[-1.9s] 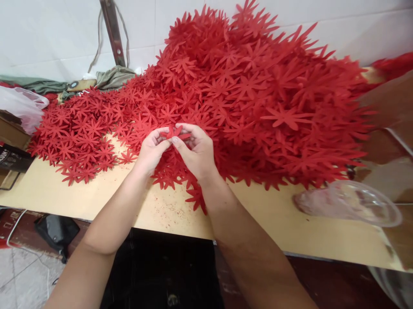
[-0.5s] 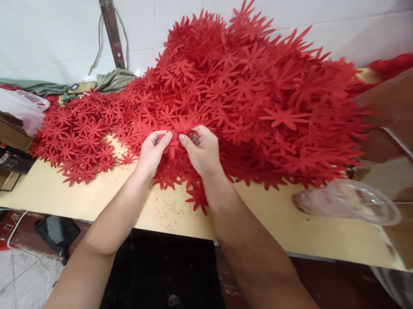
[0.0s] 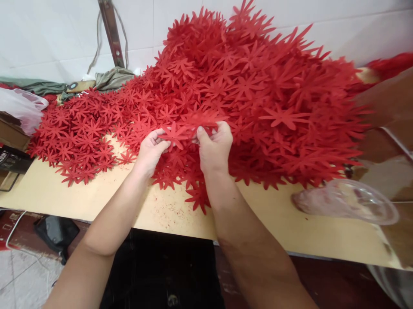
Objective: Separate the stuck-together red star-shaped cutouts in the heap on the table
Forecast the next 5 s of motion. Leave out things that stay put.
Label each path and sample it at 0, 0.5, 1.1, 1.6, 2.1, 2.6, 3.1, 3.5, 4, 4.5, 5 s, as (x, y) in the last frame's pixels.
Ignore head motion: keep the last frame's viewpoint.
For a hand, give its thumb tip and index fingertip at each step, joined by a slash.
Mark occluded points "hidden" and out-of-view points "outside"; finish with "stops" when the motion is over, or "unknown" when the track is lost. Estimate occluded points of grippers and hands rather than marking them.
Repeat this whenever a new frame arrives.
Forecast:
stack of red star-shaped cutouts: (177, 135) (178, 138) (180, 140) (179, 139) (170, 134) (175, 137) (185, 134) (181, 134) (185, 130) (178, 136) (184, 144)
left hand: (173, 142)/(170, 132) (176, 135)/(169, 136) (185, 139)/(176, 142) (179, 138)/(177, 131) (175, 136)/(167, 122) (173, 132)/(174, 131) (181, 138)/(176, 133) (170, 141)/(169, 134) (185, 140)/(184, 141) (176, 131)/(167, 145) (182, 132)/(169, 150)
right hand: (198, 125)/(204, 126) (194, 128)/(195, 119) (191, 124)/(196, 144) (181, 133)/(187, 121) unknown

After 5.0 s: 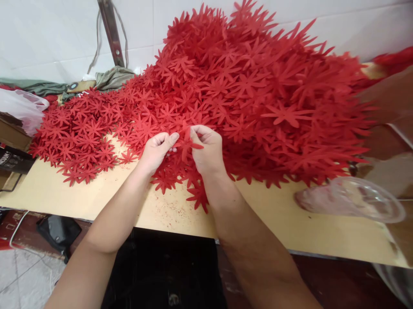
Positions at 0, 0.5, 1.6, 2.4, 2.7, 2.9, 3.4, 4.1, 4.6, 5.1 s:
stack of red star-shaped cutouts: (185, 142) (175, 132) (177, 131) (178, 137) (177, 137) (178, 138) (177, 139) (172, 131) (165, 134) (179, 131)
left hand: (183, 131)/(170, 149) (178, 133)/(169, 136) (170, 132)/(165, 133) (178, 135)/(177, 134) (176, 134)/(177, 131) (176, 136)/(178, 133) (172, 136)/(175, 131) (164, 126)/(157, 135) (158, 124)/(162, 127) (176, 134)/(171, 136)
right hand: (186, 127)/(183, 137) (195, 124)/(191, 115) (199, 118)/(207, 124) (177, 134)/(183, 128) (176, 135)/(182, 129) (180, 129)/(185, 130) (177, 132)/(185, 129) (191, 122)/(192, 125) (164, 142)/(168, 129) (178, 135)/(186, 131)

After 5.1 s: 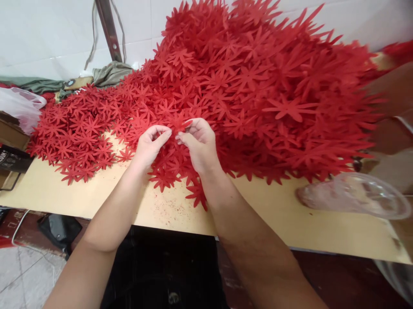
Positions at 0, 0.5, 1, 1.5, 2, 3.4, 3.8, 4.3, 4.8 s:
stack of red star-shaped cutouts: (177, 128) (175, 127) (155, 117) (156, 121) (170, 126) (172, 125) (177, 127) (169, 128) (149, 132)
left hand: (174, 131)/(169, 133) (174, 130)/(170, 128) (152, 119)/(150, 125) (167, 127)/(159, 123) (169, 126)/(169, 121) (172, 128)/(167, 134) (174, 126)/(168, 135) (168, 126)/(161, 132) (150, 116)/(154, 123)
right hand: (176, 132)/(184, 127) (176, 125)/(182, 137) (187, 121)/(185, 130) (167, 136)/(173, 123) (169, 132)/(170, 129) (197, 117)/(195, 125) (192, 117)/(192, 133) (178, 126)/(182, 140) (187, 126)/(200, 103)

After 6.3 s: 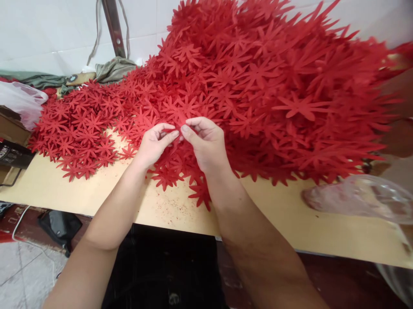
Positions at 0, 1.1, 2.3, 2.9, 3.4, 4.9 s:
small stack of red star-shaped cutouts: (179, 127) (179, 125) (160, 120) (179, 127) (182, 125) (161, 115)
left hand: (182, 130)/(173, 132) (170, 119)/(164, 129) (158, 115)/(156, 127) (183, 125)/(176, 141) (183, 129)/(180, 132) (152, 113)/(146, 126)
right hand: (178, 126)/(181, 126) (189, 118)/(189, 129) (192, 119)/(191, 130) (178, 133)/(176, 129) (181, 124)/(197, 140) (196, 119)/(201, 119)

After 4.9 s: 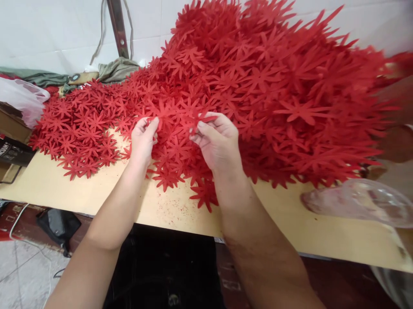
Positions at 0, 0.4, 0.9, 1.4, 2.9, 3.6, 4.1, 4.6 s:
small stack of red star-shaped cutouts: (165, 115) (179, 121) (178, 119) (185, 129) hidden (178, 125) (177, 127) hidden
left hand: (157, 114)/(150, 126) (172, 122)/(167, 130) (171, 121)/(164, 131) (183, 129)/(176, 132) (158, 119)/(164, 117) (169, 122)/(169, 118) (175, 130)/(172, 133) (150, 129)/(155, 122)
right hand: (200, 120)/(205, 120) (196, 121)/(197, 125) (200, 109)/(204, 131) (182, 128)/(189, 139) (222, 115)/(218, 107) (179, 129)/(183, 137) (175, 133)/(185, 145) (200, 121)/(208, 105)

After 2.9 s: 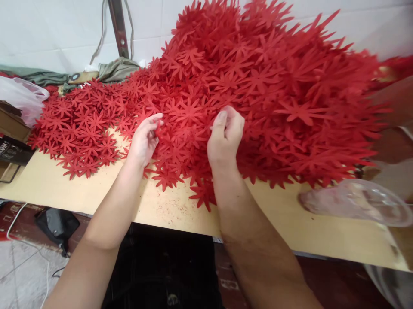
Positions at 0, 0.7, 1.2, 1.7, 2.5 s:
left hand: (158, 119)/(164, 117) (169, 122)/(169, 118) (174, 129)/(172, 133) (150, 129)/(155, 122) (103, 111)/(109, 114)
right hand: (222, 116)/(217, 108) (179, 129)/(183, 137) (175, 132)/(185, 145) (199, 122)/(207, 106) (204, 164)/(198, 158)

